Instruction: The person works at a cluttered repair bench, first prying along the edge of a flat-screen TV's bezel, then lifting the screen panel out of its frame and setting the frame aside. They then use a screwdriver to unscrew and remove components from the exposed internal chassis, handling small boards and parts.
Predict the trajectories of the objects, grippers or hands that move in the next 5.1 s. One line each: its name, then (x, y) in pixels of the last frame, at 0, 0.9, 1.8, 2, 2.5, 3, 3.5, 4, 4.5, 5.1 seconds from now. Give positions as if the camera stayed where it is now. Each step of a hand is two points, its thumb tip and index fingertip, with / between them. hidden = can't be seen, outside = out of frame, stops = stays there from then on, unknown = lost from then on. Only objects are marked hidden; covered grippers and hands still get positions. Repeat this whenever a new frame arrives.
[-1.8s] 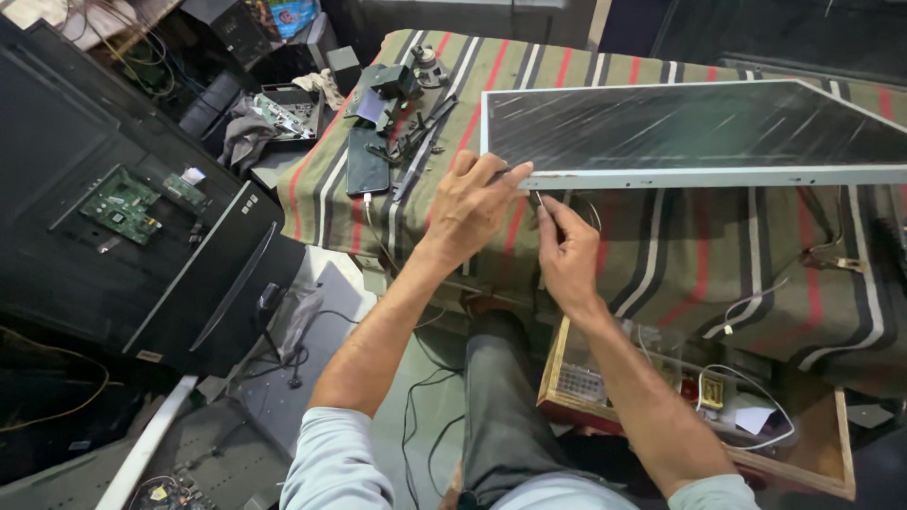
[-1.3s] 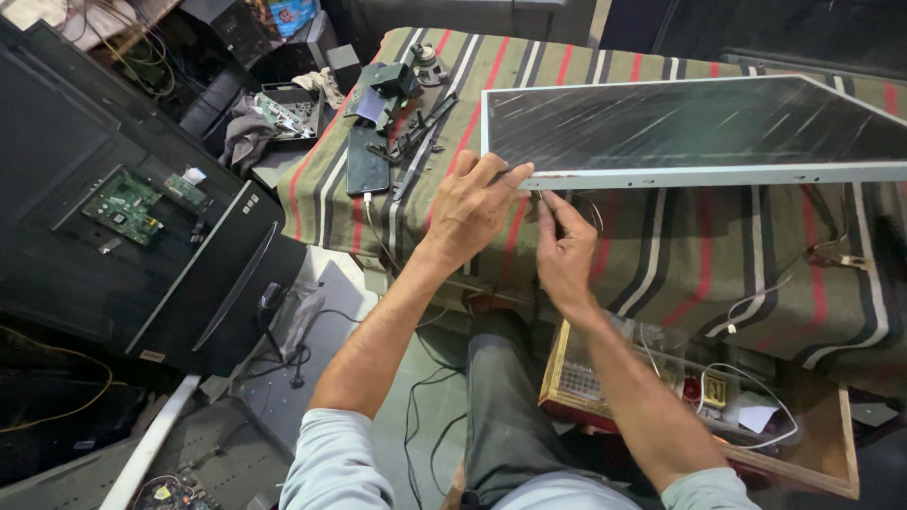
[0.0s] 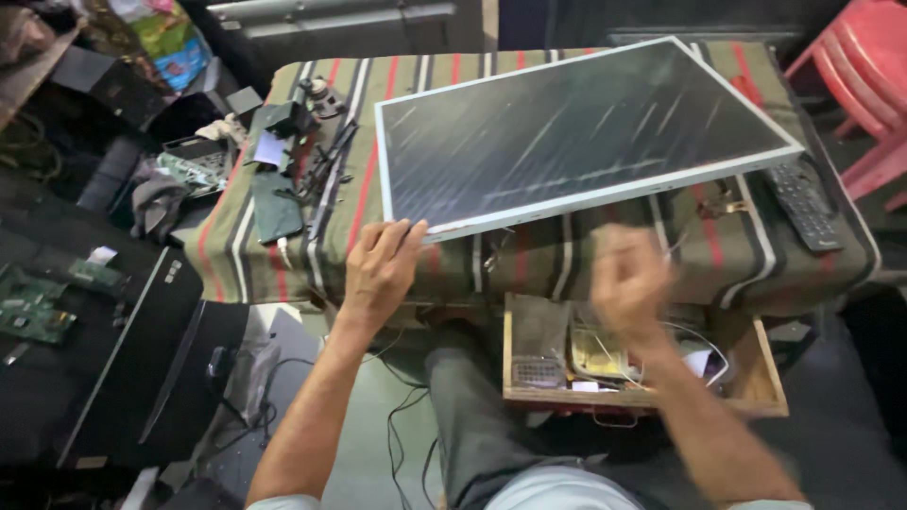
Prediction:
LCD screen panel with silver frame: (574, 135) (591, 132) (564, 146) (577, 157) (599, 178) (598, 184) (598, 188) (597, 183) (593, 184) (594, 195)
small red-handled screwdriver: hidden hidden (664, 297) (652, 277) (592, 305) (583, 305) (582, 309) (578, 310) (586, 315) (594, 292)
left hand: (415, 245)/(423, 222) (399, 153)/(396, 161) (518, 129)/(518, 116) (615, 305)/(605, 254) (587, 299)/(597, 275) (580, 299)/(595, 277) (581, 305)/(594, 284) (583, 307)/(595, 284) (566, 314)/(575, 293) (600, 312)/(599, 279)
right hand: (609, 247)/(608, 241) (775, 112)/(763, 128) (640, 284)/(647, 263) (648, 278)/(638, 253) (590, 308)/(583, 300) (581, 304)/(575, 301) (579, 309)/(567, 313) (578, 308)/(566, 314) (591, 320)/(587, 320) (596, 293)/(581, 296)

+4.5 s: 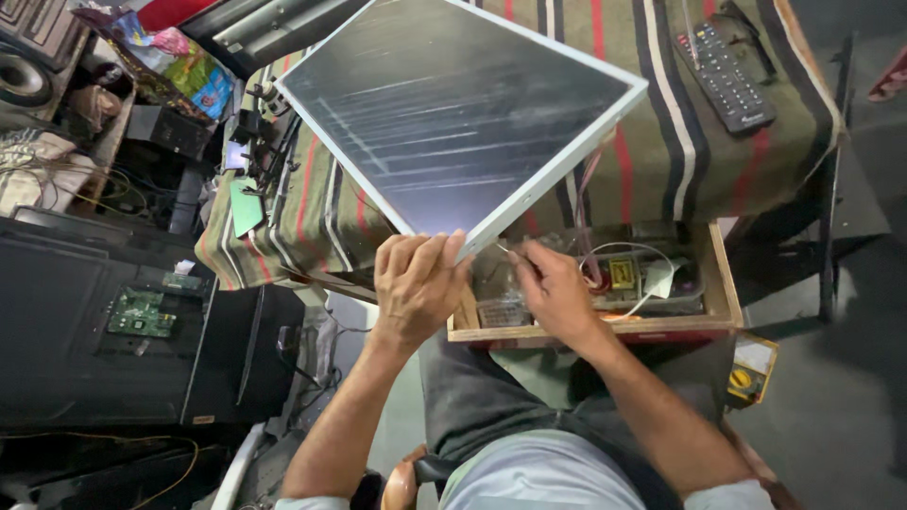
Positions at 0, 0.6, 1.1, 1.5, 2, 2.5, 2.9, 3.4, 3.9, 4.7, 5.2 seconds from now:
LCD screen panel with silver frame: (456, 106) (455, 118) (453, 119) (453, 120) (456, 121) (465, 114) (448, 135) (429, 144) (431, 145) (429, 139) (424, 138)
small red-handled screwdriver: (510, 254) (531, 226) (520, 227) (519, 229) (521, 228) (517, 230) (485, 265) (579, 215) (564, 217) (550, 209) (554, 207)
left hand: (468, 256)/(459, 232) (500, 248)/(485, 212) (506, 234)/(498, 212) (509, 240)/(500, 223) (512, 242)/(504, 220) (508, 245)/(502, 225) (464, 277)/(464, 245) (519, 247)/(507, 211) (535, 233)/(552, 190) (517, 228)/(535, 185) (519, 231)/(535, 191)
right hand: (514, 258)/(514, 258) (531, 226)/(520, 233) (526, 228)/(519, 243) (525, 229)/(519, 247) (526, 229)/(515, 242) (521, 232)/(515, 250) (491, 273)/(490, 278) (582, 215)/(576, 219) (568, 218)/(561, 223) (550, 206)/(547, 217) (555, 211)/(559, 216)

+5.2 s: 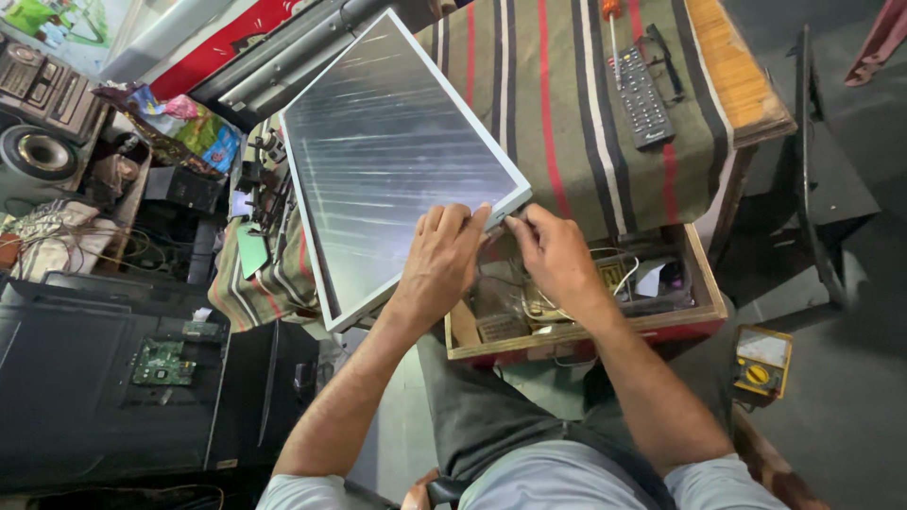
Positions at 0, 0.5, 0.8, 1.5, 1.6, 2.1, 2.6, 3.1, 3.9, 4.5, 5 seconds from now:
LCD screen panel with silver frame: (390, 170) (389, 167) (387, 167) (421, 156) (423, 155) (390, 130) (404, 100) (427, 105) (416, 104) (422, 110) (439, 107)
small red-handled screwdriver: (513, 218) (549, 218) (558, 102) hidden hidden hidden hidden hidden hidden hidden hidden
left hand: (479, 243)/(487, 205) (470, 244)/(472, 215) (270, 275)/(259, 264) (372, 297)/(363, 281) (374, 299)/(365, 282) (308, 309)/(298, 286) (244, 159)/(250, 157) (267, 144)/(271, 130) (328, 225)/(313, 232) (313, 233)/(306, 235) (307, 227)/(304, 229)
right hand: (514, 222)/(519, 226) (553, 220)/(574, 225) (540, 110)/(544, 131) (408, 19)/(422, 43) (407, 18)/(418, 40) outside outside/(582, 2) (575, 48)/(589, 66) outside outside outside

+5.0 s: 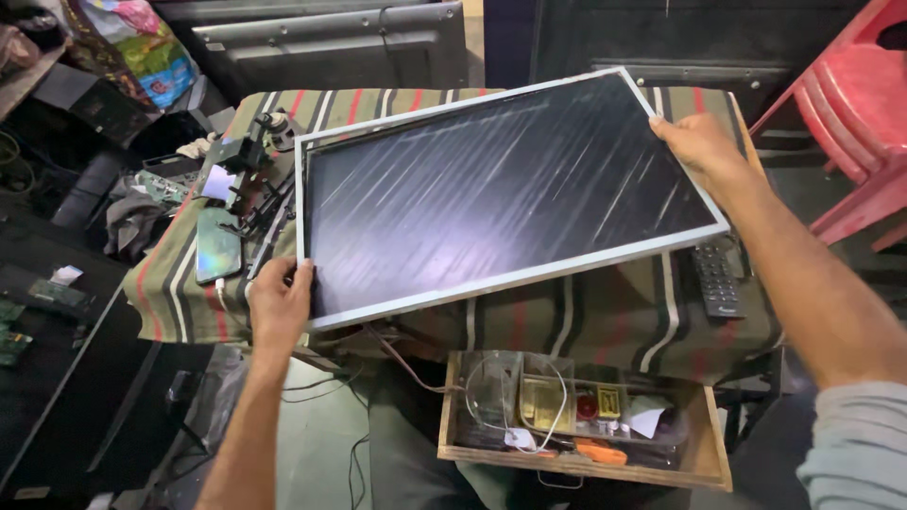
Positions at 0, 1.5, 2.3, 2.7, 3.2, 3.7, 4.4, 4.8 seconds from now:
LCD screen panel with silver frame: (503, 195) (528, 255) (502, 267) (501, 268) (500, 269) (510, 267) (503, 266) (504, 262)
small red-handled screwdriver: hidden (627, 339) (600, 322) (584, 325) (576, 317) (568, 308) (562, 286) (565, 285)
left hand: (309, 262)/(301, 259) (619, 374)/(607, 321) (518, 383)/(536, 343) (574, 349)/(582, 314) (579, 331)/(584, 293) (578, 331)/(582, 293) (568, 318)/(579, 275) (569, 316)/(578, 271)
right hand: (649, 120)/(662, 150) (640, 336)/(622, 327) (604, 325)/(597, 314) (590, 327)/(578, 320) (579, 321)/(566, 318) (568, 312)/(567, 311) (561, 291)/(561, 291) (563, 290)/(560, 290)

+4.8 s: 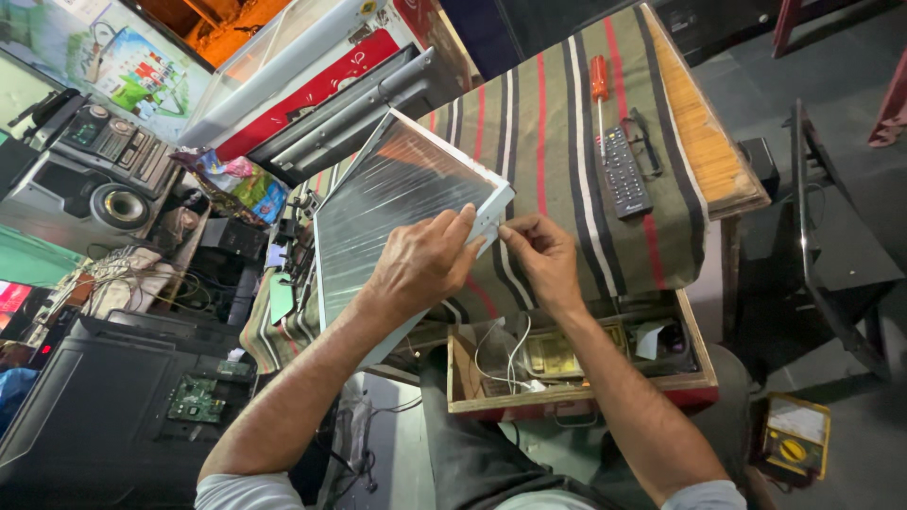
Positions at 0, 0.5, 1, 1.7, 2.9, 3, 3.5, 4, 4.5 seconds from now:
LCD screen panel with silver frame: (400, 220) (401, 222) (401, 224) (427, 232) (433, 243) (431, 241) (421, 239) stops
small red-handled screwdriver: (505, 227) (504, 228) (514, 239) (557, 237) (509, 290) (504, 288) (486, 280) stops
left hand: (479, 246)/(470, 207) (482, 245)/(474, 207) (494, 248)/(485, 211) (540, 241)/(528, 211) (487, 319)/(474, 292) (485, 317)/(472, 290) (467, 302)/(453, 282) stops
right hand: (504, 231)/(503, 233) (506, 234)/(505, 232) (517, 240)/(517, 244) (560, 239)/(563, 240) (508, 291)/(506, 293) (505, 290)/(501, 291) (484, 278)/(479, 280) stops

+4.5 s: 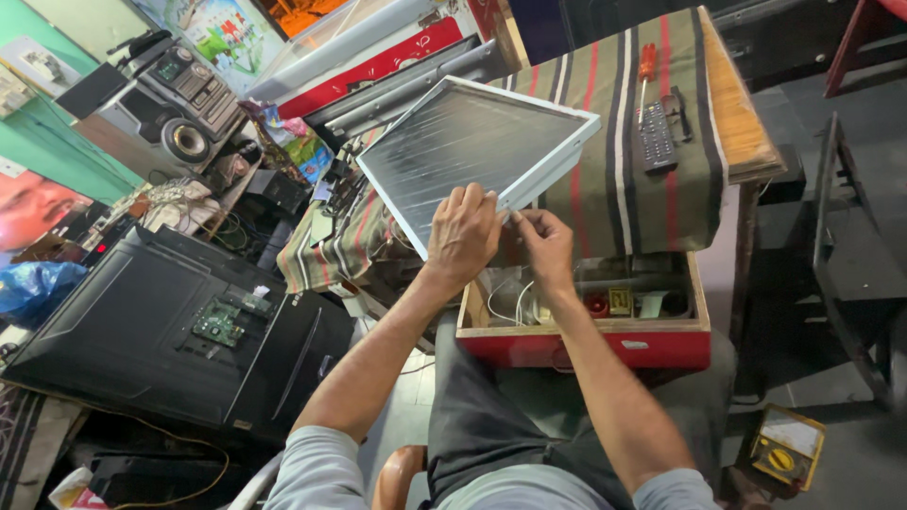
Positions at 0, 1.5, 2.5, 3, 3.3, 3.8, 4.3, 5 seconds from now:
small red-handled screwdriver: (516, 215) (486, 236) (489, 235) (488, 236) (488, 236) (490, 235) stops
left hand: (503, 216)/(493, 201) (468, 237)/(458, 213) (471, 238)/(461, 213) (471, 236)/(461, 213) (469, 235)/(461, 212) (469, 235)/(461, 212) (472, 236)/(463, 214) (475, 241)/(469, 215)
right hand: (517, 215)/(513, 217) (489, 240)/(485, 240) (494, 240)/(491, 240) (492, 240)/(490, 240) (493, 239)/(490, 239) (493, 238)/(490, 238) stops

